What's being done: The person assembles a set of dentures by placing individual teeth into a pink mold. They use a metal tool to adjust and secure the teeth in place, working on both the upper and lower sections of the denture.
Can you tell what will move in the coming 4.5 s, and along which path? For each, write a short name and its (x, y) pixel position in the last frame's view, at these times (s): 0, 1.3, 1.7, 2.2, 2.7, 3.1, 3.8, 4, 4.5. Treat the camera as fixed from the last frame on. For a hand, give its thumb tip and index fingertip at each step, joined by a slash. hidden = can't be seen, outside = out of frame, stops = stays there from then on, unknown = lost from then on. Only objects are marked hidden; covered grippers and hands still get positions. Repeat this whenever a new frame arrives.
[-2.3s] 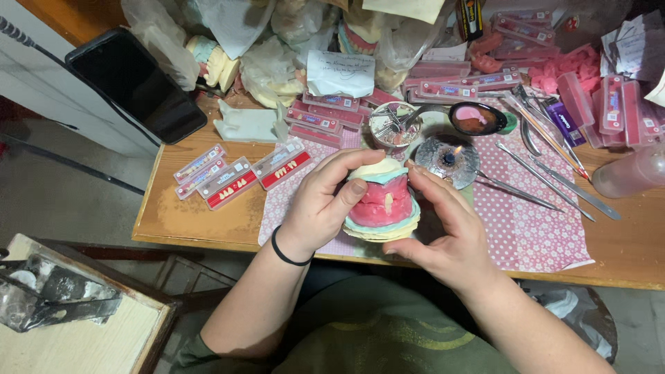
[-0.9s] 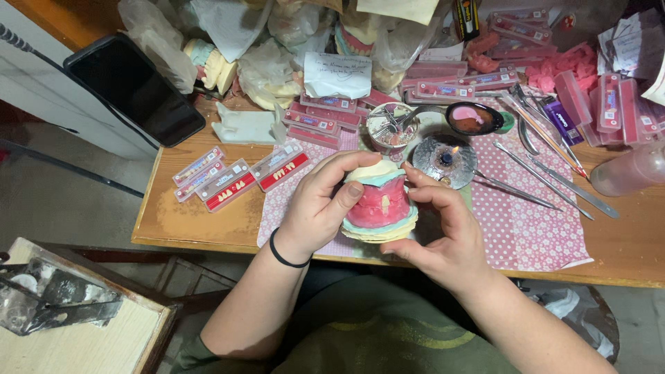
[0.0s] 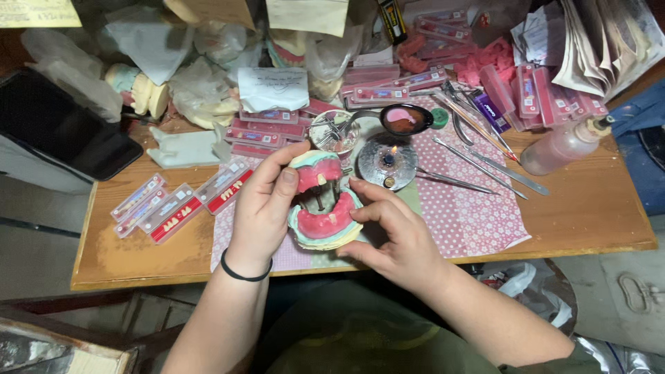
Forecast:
metal wax spatula with spoon end: (482, 168) (412, 266) (395, 281) (388, 291) (416, 275) (401, 276) (386, 272) (382, 279) (382, 280)
left hand: (290, 168)/(303, 145) (349, 243)/(324, 206) (344, 238)/(326, 207) (340, 239)/(327, 208) (349, 243)/(325, 205) (347, 239)/(326, 208) (342, 240)/(326, 208) (338, 236)/(326, 208) (338, 237)/(327, 208)
right hand: (339, 251)/(354, 216) (366, 243)/(379, 245) (347, 251)/(359, 255) (342, 249)/(352, 257) (358, 249)/(369, 253) (355, 247)/(366, 256) (360, 257)/(349, 242) (353, 263)/(345, 245) (353, 259)/(347, 242)

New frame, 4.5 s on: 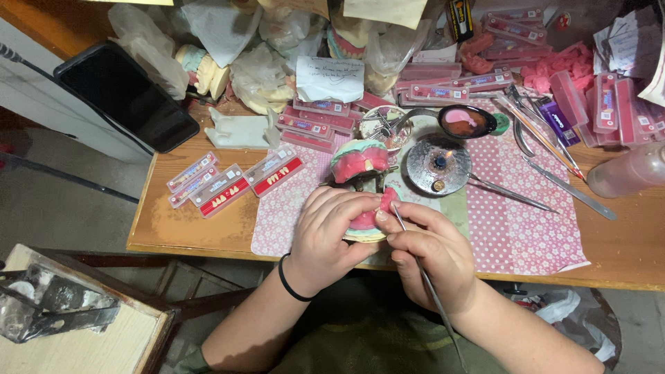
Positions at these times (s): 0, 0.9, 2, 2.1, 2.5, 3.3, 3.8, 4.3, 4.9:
pink wax denture model on articulator: (365, 191) (366, 192) (371, 210) (372, 210) (370, 210) (373, 208) (365, 193) stops
metal wax spatula with spoon end: (428, 285) (425, 254) (431, 261) (431, 261) (430, 261) (430, 265) (424, 257) (442, 269) (439, 275)
left hand: (385, 234)/(377, 203) (338, 161)/(350, 133) (350, 199)/(364, 167) (350, 199)/(363, 167) (350, 201)/(364, 168) (350, 197)/(363, 165) (340, 160)/(353, 133) (397, 253)/(376, 195) (392, 240)/(371, 204)
right hand: (401, 258)/(395, 241) (382, 249)/(420, 228) (382, 259)/(427, 241) (382, 260)/(428, 242) (382, 260)/(426, 242) (381, 258)/(427, 240) (379, 253)/(412, 223) (399, 244)/(407, 225) (395, 245)/(411, 248)

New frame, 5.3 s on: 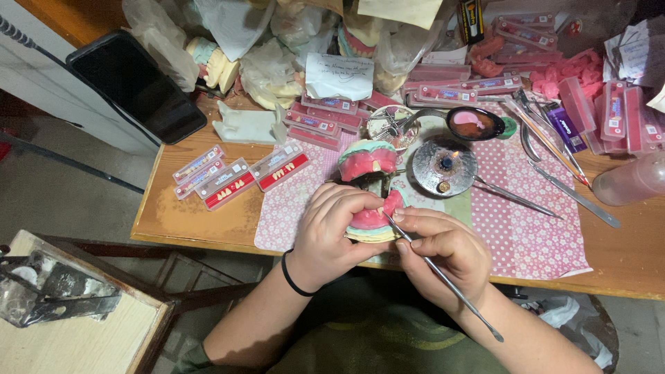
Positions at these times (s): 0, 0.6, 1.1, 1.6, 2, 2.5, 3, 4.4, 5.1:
metal wax spatula with spoon end: (443, 276) (443, 278) (444, 279) (444, 280) (445, 282) (444, 281) (459, 277) (540, 179) (540, 179)
right hand: (399, 243)/(418, 249) (401, 246)/(415, 250) (400, 246)/(414, 250) (400, 246)/(415, 250) (401, 249)/(417, 255) (400, 248)/(416, 255) (414, 248)/(428, 247) (388, 253)/(386, 223) (387, 251)/(386, 220)

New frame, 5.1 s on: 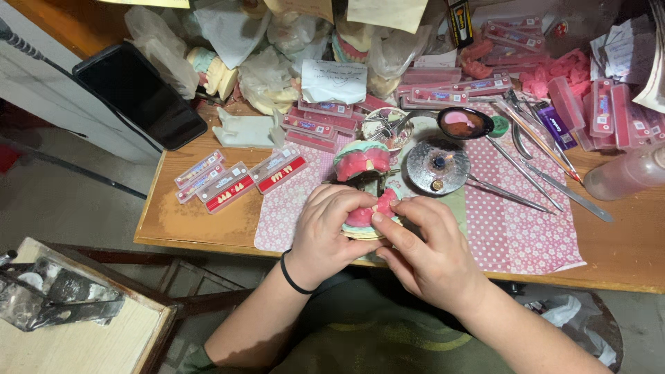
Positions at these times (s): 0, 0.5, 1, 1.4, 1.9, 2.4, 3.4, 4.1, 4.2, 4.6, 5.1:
pink wax denture model on articulator: (367, 191) (369, 191) (368, 191) (369, 202) (370, 206) (369, 203) (367, 192) (370, 185) (369, 184) (367, 186) (363, 184)
pointed metal wax carver: (510, 195) (510, 195) (510, 195) (510, 195) (510, 195) (510, 195) (480, 213) (507, 181) (520, 176) (526, 154) (505, 172)
left hand: (388, 236)/(371, 204) (393, 240)/(373, 200) (336, 159)/(345, 125) (357, 188)/(365, 157) (361, 200)/(370, 170) (357, 186)/(365, 157) (375, 254)/(373, 188) (389, 233)/(383, 177) (391, 231)/(382, 175) (392, 230)/(380, 175) (391, 229)/(375, 172)
right hand: (382, 248)/(379, 218) (395, 249)/(394, 214) (374, 244)/(404, 184) (370, 246)/(404, 183) (367, 252)/(400, 190) (371, 246)/(397, 213) (479, 217)/(494, 192) (518, 182)/(497, 167) (526, 177)/(515, 166) (535, 149)/(528, 147) (520, 175)/(512, 171)

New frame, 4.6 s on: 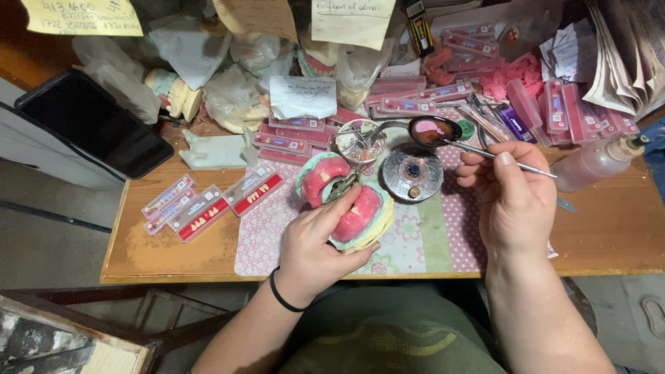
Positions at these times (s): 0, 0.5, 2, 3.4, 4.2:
pointed metal wax carver: (494, 157) (475, 175) (471, 180) (464, 186) (411, 254)
right hand: (501, 152)/(495, 150) (490, 176)/(482, 173) (477, 173)/(467, 172) (473, 180)/(466, 177) (423, 267)/(404, 253)

